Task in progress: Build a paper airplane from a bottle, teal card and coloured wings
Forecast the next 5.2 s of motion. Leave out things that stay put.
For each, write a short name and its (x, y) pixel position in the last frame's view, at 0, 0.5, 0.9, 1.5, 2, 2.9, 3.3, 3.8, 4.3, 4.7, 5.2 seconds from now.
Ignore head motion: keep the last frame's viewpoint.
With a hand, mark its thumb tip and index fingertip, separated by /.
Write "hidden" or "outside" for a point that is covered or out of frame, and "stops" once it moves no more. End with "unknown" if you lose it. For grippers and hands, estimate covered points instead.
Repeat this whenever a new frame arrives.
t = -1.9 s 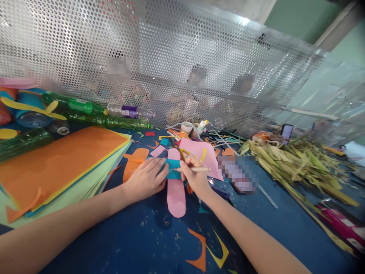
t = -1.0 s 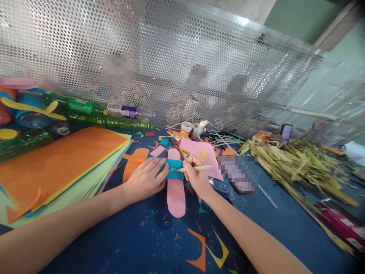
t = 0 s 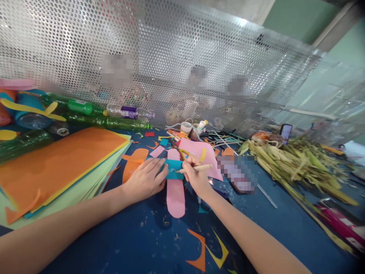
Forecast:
white marker pen: (195, 169) (194, 169) (192, 168) (193, 168) (195, 169) (195, 169) (195, 172) (194, 181) stops
right hand: (183, 162)/(190, 171) (182, 161)/(188, 171) (181, 160)/(187, 170) (182, 160)/(187, 170) (183, 162)/(189, 171) (185, 159)/(188, 169) (189, 162)/(188, 162) (185, 171)/(189, 178) stops

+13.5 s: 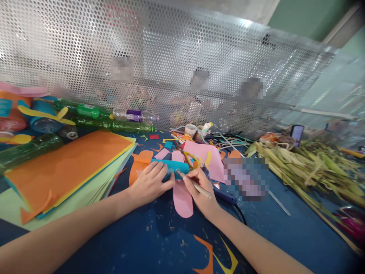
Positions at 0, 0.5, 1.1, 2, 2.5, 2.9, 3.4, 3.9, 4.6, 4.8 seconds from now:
white marker pen: (195, 186) (197, 187) (197, 187) (196, 186) (197, 186) (203, 183) stops
left hand: (167, 180)/(172, 176) (167, 179)/(172, 176) (167, 179)/(172, 176) (168, 179)/(172, 177) (168, 180)/(173, 177) (167, 179)/(173, 177) (167, 180)/(179, 176) stops
right hand: (185, 178)/(188, 181) (186, 177)/(191, 183) (187, 176)/(191, 183) (187, 176)/(190, 181) (187, 176)/(192, 182) (195, 173)/(194, 175) (191, 174)/(196, 177) (193, 173)/(196, 177) stops

